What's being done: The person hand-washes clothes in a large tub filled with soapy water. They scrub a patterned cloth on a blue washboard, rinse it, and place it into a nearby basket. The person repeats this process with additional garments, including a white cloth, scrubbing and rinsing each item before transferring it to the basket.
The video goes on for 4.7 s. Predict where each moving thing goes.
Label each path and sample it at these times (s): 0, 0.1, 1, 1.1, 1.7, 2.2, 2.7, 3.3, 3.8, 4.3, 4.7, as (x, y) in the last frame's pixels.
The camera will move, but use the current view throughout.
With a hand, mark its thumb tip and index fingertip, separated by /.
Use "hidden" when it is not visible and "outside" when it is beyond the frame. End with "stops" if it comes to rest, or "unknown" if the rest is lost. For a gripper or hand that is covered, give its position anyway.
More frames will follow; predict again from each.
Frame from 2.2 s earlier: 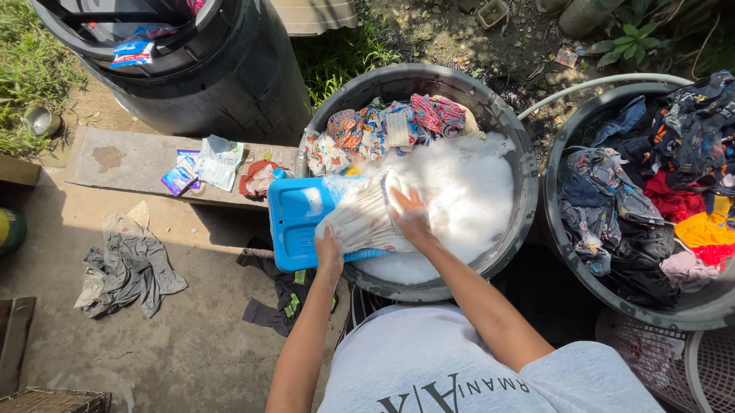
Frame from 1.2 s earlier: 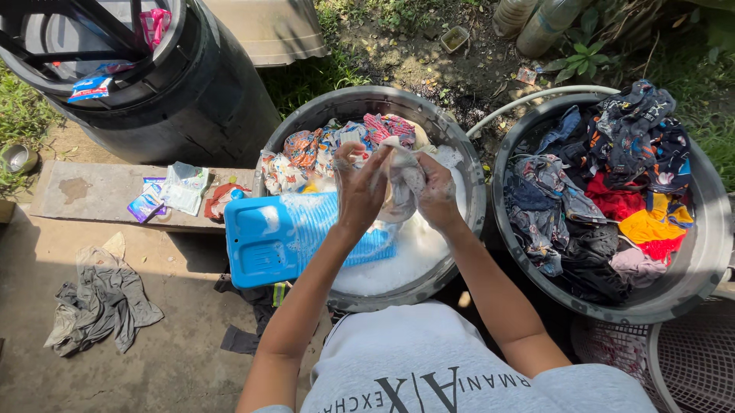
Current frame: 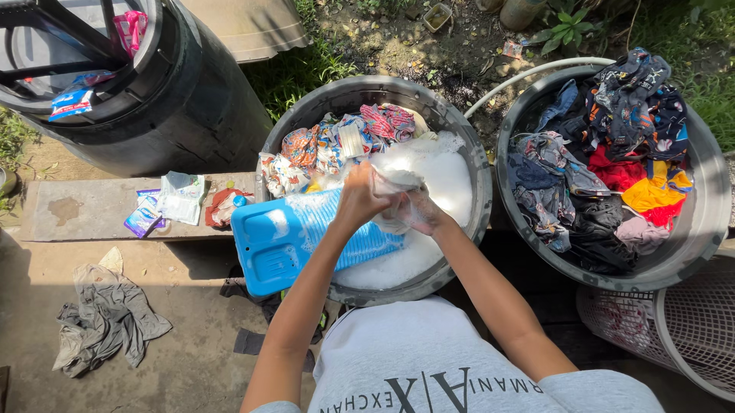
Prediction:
white patterned cloth: (396, 193) (393, 194) (381, 176) (385, 189) (405, 201) (378, 208) (381, 206) (376, 207) (375, 207) (364, 212) (367, 213)
left hand: (391, 194)/(374, 176) (384, 182)/(368, 168) (377, 166)/(388, 160) (388, 181)/(398, 178) (407, 224)/(403, 208) (349, 188)/(356, 184) (366, 193)/(367, 189) (378, 212)/(379, 203) (368, 212)/(367, 205) (370, 218)/(366, 212) (340, 192)/(358, 192)
right hand: (406, 183)/(385, 187) (398, 182)/(388, 189) (385, 182)/(379, 180) (376, 193)/(368, 195) (386, 173)/(381, 174) (401, 189)/(394, 192) (401, 180)/(395, 179) (389, 219)/(386, 181) (399, 193)/(397, 192) (383, 226)/(378, 189) (375, 206)/(373, 184)

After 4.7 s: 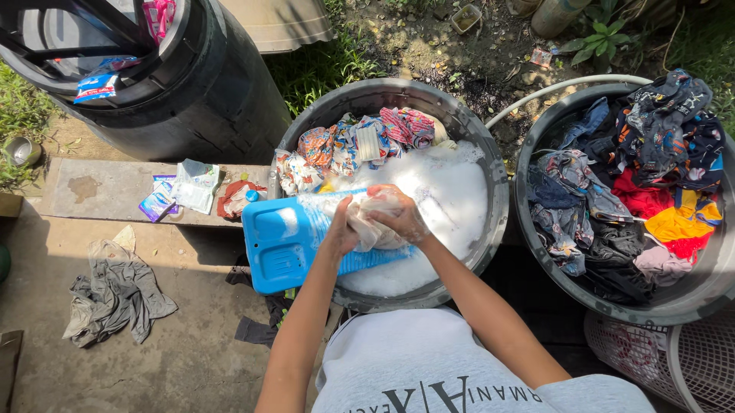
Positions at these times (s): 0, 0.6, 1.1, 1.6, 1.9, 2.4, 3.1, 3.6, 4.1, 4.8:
white patterned cloth: (372, 221) (382, 219) (382, 221) (388, 212) (383, 208) (385, 219) (395, 207) (386, 201) (400, 183) (372, 210)
left hand: (347, 198)/(365, 199) (372, 201)/(382, 202) (368, 189)/(371, 200) (373, 193)/(393, 197) (376, 190)/(386, 196) (362, 192)/(359, 202) (379, 192)/(396, 190) (377, 179)/(368, 169) (385, 182)/(404, 184) (371, 183)/(381, 179)
right hand: (380, 216)/(380, 194) (375, 186)/(381, 184) (392, 214)/(395, 204) (373, 201)/(378, 199) (380, 184)/(383, 187) (412, 192)/(417, 176) (365, 214)/(373, 200) (390, 177)/(403, 176) (389, 156)/(395, 156) (400, 214)/(395, 207)

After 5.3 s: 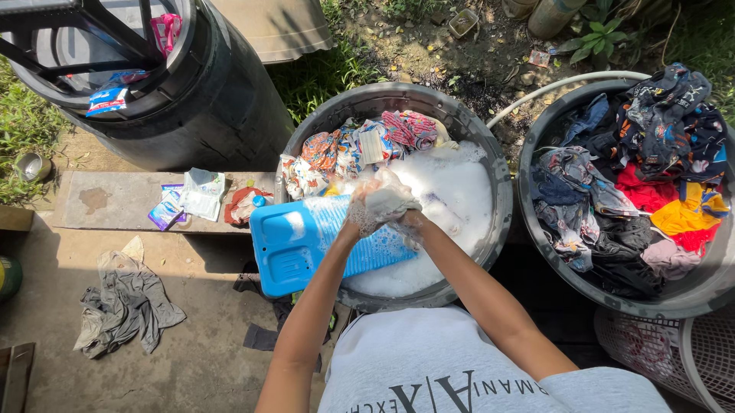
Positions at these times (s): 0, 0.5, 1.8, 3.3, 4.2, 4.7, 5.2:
white patterned cloth: (388, 206) (398, 208) (404, 217) (381, 211) (366, 221) stops
left hand: (401, 213)/(393, 183) (401, 218)/(403, 198) (389, 220)/(401, 202) (371, 212)/(380, 204) (363, 218)/(374, 208) (344, 205)/(347, 199) (340, 203)/(350, 198)
right hand: (384, 206)/(380, 197) (390, 194)/(380, 189) (397, 205)/(390, 200) (412, 190)/(382, 189) (378, 216)/(376, 212) (439, 176)/(446, 176) (391, 214)/(383, 191)

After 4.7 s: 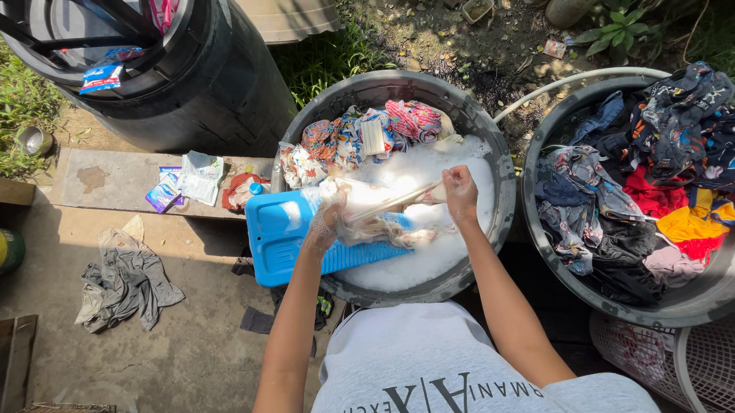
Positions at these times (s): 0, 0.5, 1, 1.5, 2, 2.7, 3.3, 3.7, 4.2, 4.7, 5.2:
white patterned cloth: (373, 216) (369, 213) (380, 217) (383, 200) (382, 200) (363, 207) (386, 194) (383, 198) (393, 191) (358, 197) (375, 197)
left hand: (342, 198)/(347, 192) (338, 196)/(349, 192) (379, 196)/(381, 191) (387, 195)/(384, 189) (324, 182)/(329, 189) (351, 186)/(372, 178) (380, 188)/(386, 182) (385, 192)/(385, 186) (326, 183)/(342, 174) (285, 181)/(317, 162) (365, 179)/(377, 175)
right hand: (443, 174)/(449, 174) (389, 211)/(383, 186) (373, 198)/(377, 196) (368, 180)/(374, 190) (474, 147)/(473, 152) (357, 217)/(357, 193) (373, 194)/(378, 179) (384, 176)/(392, 163) (443, 172)/(449, 153) (405, 200)/(392, 174) (367, 195)/(370, 182)

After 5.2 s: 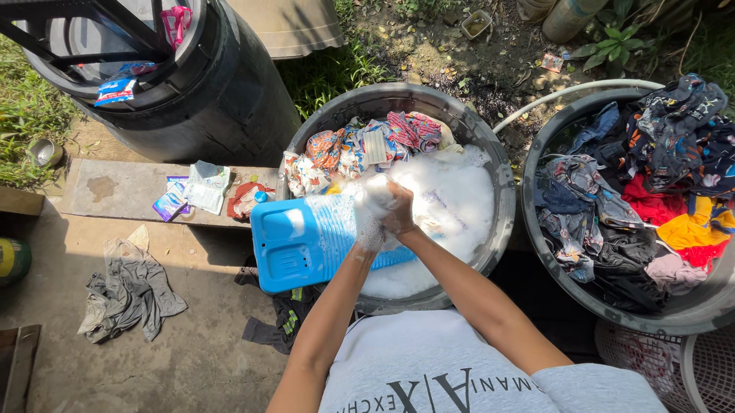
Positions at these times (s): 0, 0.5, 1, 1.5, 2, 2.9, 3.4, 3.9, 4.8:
white patterned cloth: (377, 201) (385, 207) (386, 203) (384, 208) (380, 209) (399, 204) (390, 194) (417, 236) (413, 224)
left hand: (368, 183)/(379, 180) (374, 184)/(386, 180) (348, 196)/(364, 185) (377, 206)/(382, 200) (368, 180)/(389, 178) (382, 188)/(395, 188) (389, 203)/(392, 187) (379, 240)/(388, 229) (424, 266)/(423, 267)
right hand: (370, 199)/(372, 186) (368, 198)/(375, 189) (437, 162)/(435, 165) (390, 240)/(392, 202) (359, 219)/(368, 190) (389, 188)/(398, 180) (394, 194)/(403, 176) (450, 234)/(455, 227) (425, 260)/(419, 263)

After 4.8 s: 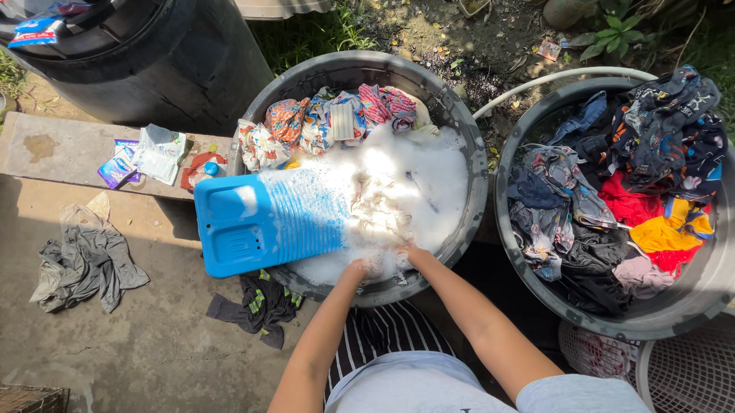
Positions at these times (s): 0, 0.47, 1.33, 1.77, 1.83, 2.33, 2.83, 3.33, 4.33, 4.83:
white patterned cloth: (380, 212) (413, 198) (356, 193) (343, 201) (343, 198) (331, 200) (321, 207) (327, 212) (359, 194) (444, 170)
white scrub brush with purple bristles: (421, 189) hidden hidden hidden hidden (339, 217) (363, 193) (367, 184) (409, 168) (569, 92)
left hand: (389, 258)/(388, 258) (372, 180)/(380, 175) (296, 216)/(287, 208) (279, 203)/(272, 204) (276, 213)/(264, 211) (237, 216)/(254, 205) (275, 229)/(270, 222) (274, 227)/(270, 220) (365, 213)/(377, 201) (400, 185)/(401, 183)
right hand: (390, 252)/(385, 254) (450, 182)/(437, 178) (416, 201)/(434, 167) (404, 206)/(434, 177) (400, 197)/(433, 169) (314, 236)/(316, 202) (352, 205)/(359, 188) (345, 198)/(354, 188) (365, 206)/(404, 172) (524, 140)/(570, 127)

